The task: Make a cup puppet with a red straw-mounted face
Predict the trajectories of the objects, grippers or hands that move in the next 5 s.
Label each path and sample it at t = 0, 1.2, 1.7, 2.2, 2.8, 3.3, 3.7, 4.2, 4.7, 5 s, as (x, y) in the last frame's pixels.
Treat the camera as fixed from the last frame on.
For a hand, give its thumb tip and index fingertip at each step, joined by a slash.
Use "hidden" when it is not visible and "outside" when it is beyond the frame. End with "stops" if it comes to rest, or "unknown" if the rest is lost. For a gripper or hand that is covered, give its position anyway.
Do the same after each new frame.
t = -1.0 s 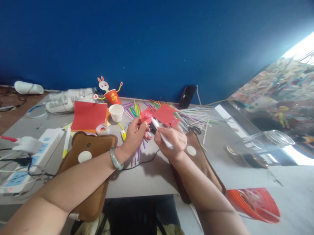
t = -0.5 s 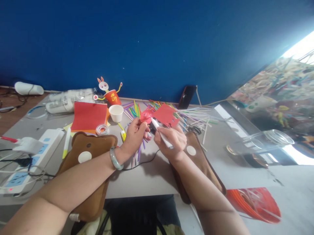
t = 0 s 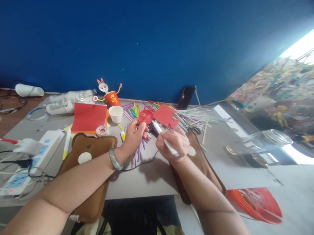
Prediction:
red paper face puppet on straws: (145, 119) (145, 119) (145, 120) (146, 119) (143, 119) (144, 119) (140, 117) (137, 114) (142, 116) (143, 116)
white marker pen: (164, 138) (162, 135) (160, 134) (161, 134) (161, 137) (158, 133) (160, 135) (163, 118) (161, 121) (161, 123)
left hand: (145, 123)/(146, 127) (146, 123)/(146, 126) (146, 123)/(146, 125) (146, 123)/(146, 126) (145, 121)/(145, 124) (147, 123)/(146, 125) (143, 118)/(142, 122) (139, 114)/(137, 117) (144, 117)/(142, 121) (146, 117)/(143, 124)
right hand: (160, 134)/(160, 135) (158, 134)/(158, 134) (157, 132)/(157, 132) (157, 132)/(159, 133) (157, 135)/(157, 135) (154, 133)/(154, 131) (156, 134)/(156, 133) (161, 121)/(157, 117) (158, 123)/(155, 119) (154, 124)/(156, 119)

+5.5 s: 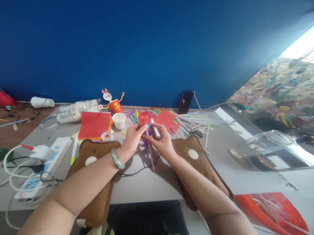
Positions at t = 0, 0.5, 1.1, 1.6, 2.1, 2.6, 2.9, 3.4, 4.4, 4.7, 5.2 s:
white marker pen: (156, 129) (155, 130) (155, 130) (155, 130) (154, 129) (155, 127) (155, 127) (156, 126) (152, 128) (164, 126) (169, 141)
right hand: (145, 136)/(152, 126) (144, 139)/(151, 127) (144, 138)/(152, 127) (143, 140)/(151, 127) (143, 140)/(152, 126) (145, 138)/(154, 124) (144, 139)/(154, 124) (145, 138)/(155, 123) (142, 141)/(151, 125) (153, 133)/(162, 123) (164, 141)/(166, 137)

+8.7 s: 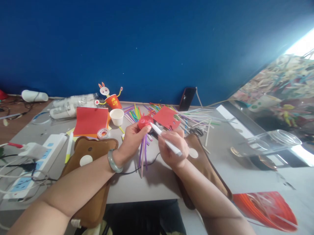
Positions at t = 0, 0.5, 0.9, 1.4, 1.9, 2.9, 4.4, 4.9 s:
red paper face puppet on straws: (145, 124) (145, 124) (145, 124) (145, 124) (145, 124) (145, 124) (129, 115) (129, 113)
white marker pen: (165, 139) (165, 139) (165, 139) (165, 139) (165, 139) (165, 139) (159, 129) (166, 128)
left hand: (152, 125)/(150, 129) (151, 125)/(150, 129) (152, 125)/(151, 129) (151, 125)/(150, 129) (152, 126)/(150, 130) (152, 125)/(150, 130) (135, 112)/(129, 116) (133, 109)/(129, 114)
right hand: (160, 137)/(161, 136) (159, 136)/(161, 136) (160, 135)/(161, 136) (159, 136)/(161, 136) (159, 136)/(161, 136) (159, 135)/(161, 136) (162, 130)/(159, 126) (135, 156)/(136, 156)

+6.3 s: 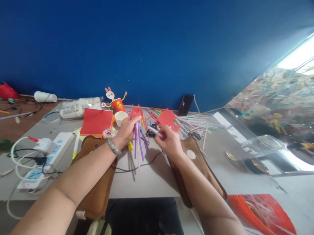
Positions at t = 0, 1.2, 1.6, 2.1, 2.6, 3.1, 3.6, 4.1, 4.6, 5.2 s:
red paper face puppet on straws: (137, 116) (145, 123) (145, 123) (146, 123) (145, 123) (146, 124) (146, 124) (146, 123) (143, 122) (141, 123)
white marker with pink end: (156, 132) (163, 134) (163, 133) (163, 133) (164, 133) (164, 134) (165, 135) (163, 134) (173, 117) (178, 121)
left hand: (143, 115)/(139, 120) (152, 124)/(149, 127) (151, 124)/(150, 126) (151, 124)/(150, 126) (151, 124)/(150, 126) (151, 124)/(150, 126) (151, 124)/(150, 126) (152, 124)/(150, 127) (149, 123)/(147, 125) (147, 123)/(144, 125)
right hand: (158, 135)/(158, 135) (165, 136)/(164, 134) (165, 135)/(164, 134) (165, 135)/(164, 134) (165, 136)/(164, 134) (166, 136)/(166, 135) (166, 137)/(166, 135) (165, 136)/(164, 135) (174, 128)/(171, 122) (172, 126)/(172, 125)

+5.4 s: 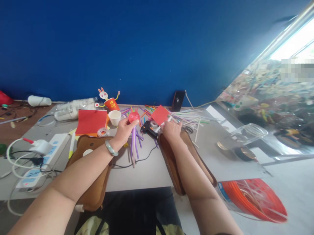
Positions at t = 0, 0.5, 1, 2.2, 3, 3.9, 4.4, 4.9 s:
red paper face puppet on straws: (133, 119) (137, 121) (139, 120) (140, 116) stops
left hand: (139, 120)/(137, 122) (142, 120)/(140, 124) (143, 120)/(137, 127) stops
right hand: (162, 124)/(164, 125) (135, 137)/(137, 139) (136, 135)/(139, 138) stops

